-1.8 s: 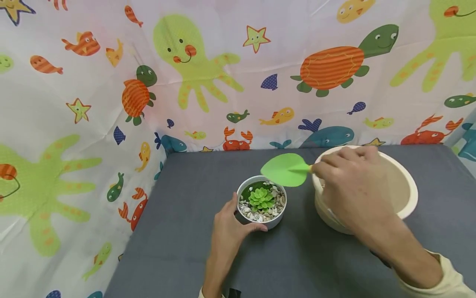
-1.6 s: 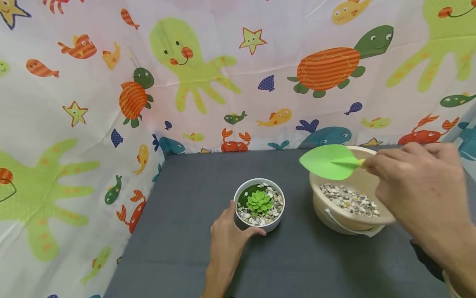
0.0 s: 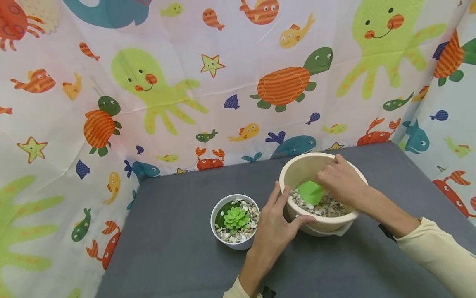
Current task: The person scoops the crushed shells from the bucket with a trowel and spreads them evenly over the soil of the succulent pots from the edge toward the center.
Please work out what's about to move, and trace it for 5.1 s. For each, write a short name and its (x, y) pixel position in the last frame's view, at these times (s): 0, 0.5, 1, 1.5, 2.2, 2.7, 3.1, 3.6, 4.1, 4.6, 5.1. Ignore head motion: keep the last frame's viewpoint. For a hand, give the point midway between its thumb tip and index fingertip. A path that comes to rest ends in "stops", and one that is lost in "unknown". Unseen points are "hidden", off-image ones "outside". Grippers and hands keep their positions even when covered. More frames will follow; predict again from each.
green toy trowel with yellow and blue handle: (312, 192) (316, 196) (325, 187) (336, 182) (332, 182) (302, 188) (286, 194) (269, 201) (250, 206) (237, 209) (234, 208)
left hand: (302, 199) (302, 200) (301, 200) (301, 199) (295, 200) (260, 200) (245, 205) (229, 213) (228, 217) stops
right hand: (327, 186) (329, 190) (342, 183) (357, 176) (355, 178) (324, 182) (306, 186) (289, 192) (269, 196) (251, 199) (247, 197)

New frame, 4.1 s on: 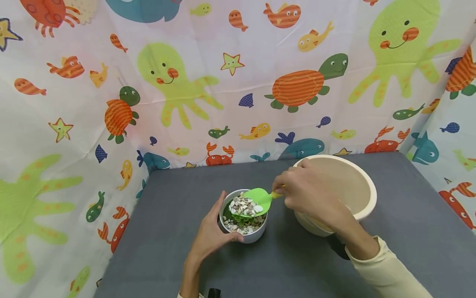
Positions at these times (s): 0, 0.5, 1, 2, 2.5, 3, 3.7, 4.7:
green toy trowel with yellow and blue handle: (261, 199) (248, 202) (245, 201) (244, 198) (250, 196) (255, 188) (347, 180) (323, 193)
left hand: (237, 211) (234, 212) (235, 212) (231, 211) (237, 216) (235, 220) (237, 232) (311, 201)
right hand: (280, 191) (261, 193) (258, 191) (263, 189) (268, 189) (279, 180) (370, 180) (338, 186)

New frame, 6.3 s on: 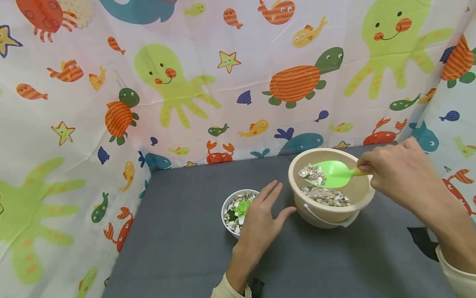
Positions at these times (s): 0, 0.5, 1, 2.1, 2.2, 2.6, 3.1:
green toy trowel with yellow and blue handle: (338, 174) (316, 179) (293, 181) (245, 200) (243, 199) (239, 191) (335, 173)
left hand: (290, 195) (269, 196) (249, 203) (236, 212) stops
right hand: (363, 171) (339, 174) (314, 175) (260, 188) (257, 187) (261, 182) (361, 171)

